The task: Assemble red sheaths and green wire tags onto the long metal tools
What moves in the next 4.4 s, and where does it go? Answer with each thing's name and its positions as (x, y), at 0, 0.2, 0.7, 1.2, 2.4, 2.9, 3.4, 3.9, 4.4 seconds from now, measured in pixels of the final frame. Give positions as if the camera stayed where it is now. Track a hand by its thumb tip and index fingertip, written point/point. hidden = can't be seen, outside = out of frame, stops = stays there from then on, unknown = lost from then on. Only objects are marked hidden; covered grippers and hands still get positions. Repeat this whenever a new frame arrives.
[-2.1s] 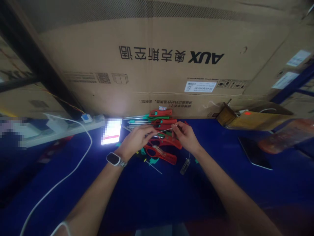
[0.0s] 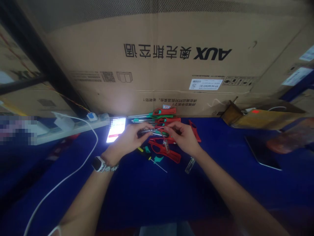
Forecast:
small igniter with white wire: (165, 142) (164, 142) (163, 144) (163, 145) (165, 143) (168, 147) (166, 145) (166, 147) (169, 148)
short metal nozzle tube: (146, 131) (146, 130) (142, 130) (143, 130) (147, 134) (151, 136) (148, 134) (153, 135) (155, 136)
left hand: (152, 133)/(154, 129) (150, 132)/(152, 129) (147, 131)/(149, 128) (146, 133)/(149, 130) (148, 138)/(153, 134) (156, 137)/(158, 134) (152, 132)/(155, 131) (155, 135)/(158, 132) (158, 137)/(161, 135)
right hand: (165, 129)/(165, 131) (167, 126)/(167, 129) (171, 124)/(171, 128) (170, 130)/(170, 133) (165, 133)/(167, 137) (160, 136)/(159, 140) (165, 136)/(166, 134) (164, 136)/(164, 137) (162, 137)/(163, 139)

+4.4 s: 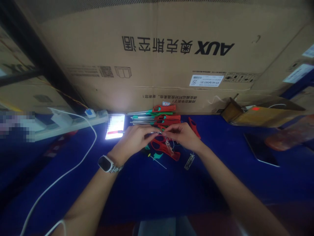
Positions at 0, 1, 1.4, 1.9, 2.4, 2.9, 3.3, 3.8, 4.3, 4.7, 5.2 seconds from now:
small igniter with white wire: (168, 145) (170, 148) (171, 148) (169, 147) (163, 136) (155, 133) (153, 130) (160, 131) stops
short metal nozzle tube: (154, 133) (153, 136) (152, 134) (153, 131) (146, 126) (143, 122) (141, 122) (146, 131) (148, 132) (152, 133) (152, 132)
left hand: (157, 134)/(161, 131) (156, 137)/(162, 135) (156, 136)/(158, 133) (157, 132)/(159, 130) (151, 127)/(153, 125) (149, 122)/(149, 121) (148, 120)/(147, 119) (153, 132)/(154, 132) (155, 133)/(157, 133) (157, 134)/(159, 132) (157, 134)/(159, 131)
right hand: (162, 134)/(162, 136) (160, 134)/(161, 137) (160, 132)/(162, 135) (160, 127)/(164, 128) (169, 127)/(167, 122) (160, 142)/(159, 133) (168, 123)/(169, 126) (166, 126)/(167, 129) (164, 134)/(162, 134) (164, 137)/(162, 136) (160, 133)/(161, 137)

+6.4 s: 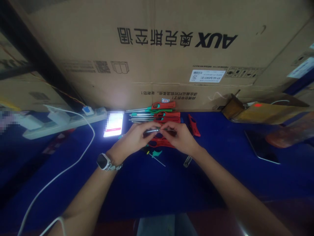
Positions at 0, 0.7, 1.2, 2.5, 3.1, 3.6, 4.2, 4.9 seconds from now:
small igniter with white wire: (161, 130) (160, 131) (161, 132) (161, 138) (159, 136) hidden hidden hidden
short metal nozzle tube: (152, 130) (151, 132) (151, 132) (146, 134) (145, 132) hidden hidden hidden
left hand: (156, 132)/(161, 127) (156, 134)/(157, 132) (156, 134)/(155, 136) (148, 135)/(149, 136) (149, 133)/(150, 134) (157, 141)/(159, 139) (155, 141)/(156, 142) (154, 142)/(156, 143)
right hand: (160, 132)/(160, 133) (162, 134)/(161, 136) (161, 135)/(160, 136) (167, 143)/(165, 135) (163, 141)/(162, 137) (160, 142)/(161, 142) (163, 142)/(162, 143) (161, 146)/(162, 145)

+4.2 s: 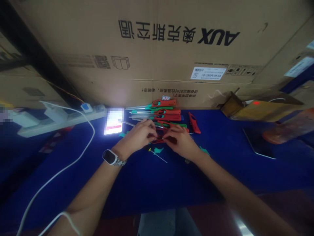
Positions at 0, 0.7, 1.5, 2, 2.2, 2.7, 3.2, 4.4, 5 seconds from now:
short metal nozzle tube: hidden hidden hidden (141, 125) (140, 127) (142, 128) (142, 128) (144, 130) (145, 130)
red lighter handle half-shell: (163, 140) (163, 143) (160, 143) (160, 141) (159, 143) (166, 148) stops
left hand: (156, 138)/(157, 139) (156, 139)/(157, 140) (155, 141)/(157, 142) (142, 126)/(145, 125) (139, 127)/(144, 125) (140, 131)/(145, 129) (140, 129)/(145, 128) (144, 131)/(150, 131) (145, 131)/(150, 132)
right hand: (165, 140)/(163, 140) (163, 143)/(164, 142) (162, 148)/(162, 149) (163, 148)/(163, 147) (162, 141)/(163, 143) (154, 132)/(155, 136) (153, 131)/(154, 135) (157, 131)/(156, 130) (156, 136)/(155, 130)

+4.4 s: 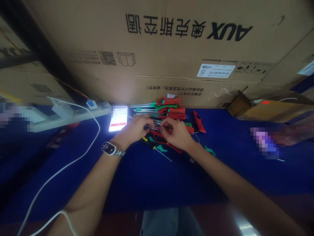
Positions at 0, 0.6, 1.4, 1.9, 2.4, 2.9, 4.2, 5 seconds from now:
small igniter with white wire: (161, 129) (160, 130) (160, 132) (161, 133) (163, 139) (163, 140) (174, 139) (165, 133)
short metal nozzle tube: (149, 128) (149, 128) (152, 129) (152, 130) (149, 130) (150, 131) (155, 133) (149, 128)
red lighter handle half-shell: (167, 142) (167, 142) (167, 142) (167, 142) (167, 142) (167, 142) (176, 148) (166, 139)
red and green long-barrel lighter: (177, 125) (177, 125) (177, 125) (177, 125) (175, 131) (176, 131) (181, 123) (181, 123)
left hand: (149, 128)/(154, 129) (149, 128)/(155, 130) (151, 128)/(159, 129) (156, 132)/(159, 132) (155, 132)/(158, 133) (154, 133)/(157, 135) (159, 135)/(161, 136) (153, 131)/(155, 131)
right hand: (162, 129)/(160, 128) (160, 134)/(159, 128) (162, 137)/(165, 138) (163, 137)/(163, 137) (161, 126)/(155, 125) (157, 129)/(156, 129) (176, 141)/(173, 135) (165, 134)/(165, 130)

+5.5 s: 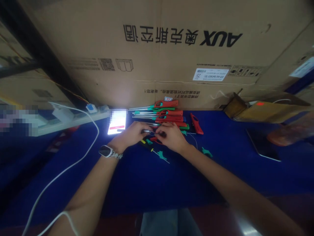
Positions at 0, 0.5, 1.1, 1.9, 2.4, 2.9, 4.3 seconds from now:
small igniter with white wire: (157, 134) (158, 132) hidden hidden (162, 134) (163, 134) (171, 138)
short metal nozzle tube: (147, 131) (148, 130) (149, 130) (151, 130) (151, 131) (150, 131) (153, 135)
red lighter handle half-shell: (159, 140) (160, 141) (161, 141) (162, 140) (163, 142) (163, 142) (172, 146)
left hand: (150, 133)/(155, 132) (150, 132)/(155, 133) (152, 132)/(155, 132) (154, 132)/(155, 130) (152, 133)/(154, 132) (153, 132)/(155, 131) (156, 136)/(159, 138)
right hand: (157, 135)/(156, 135) (157, 136)/(156, 131) (157, 132)/(156, 133) (159, 131)/(157, 133) (161, 134)/(161, 135) (159, 133)/(159, 135) (174, 148)/(174, 138)

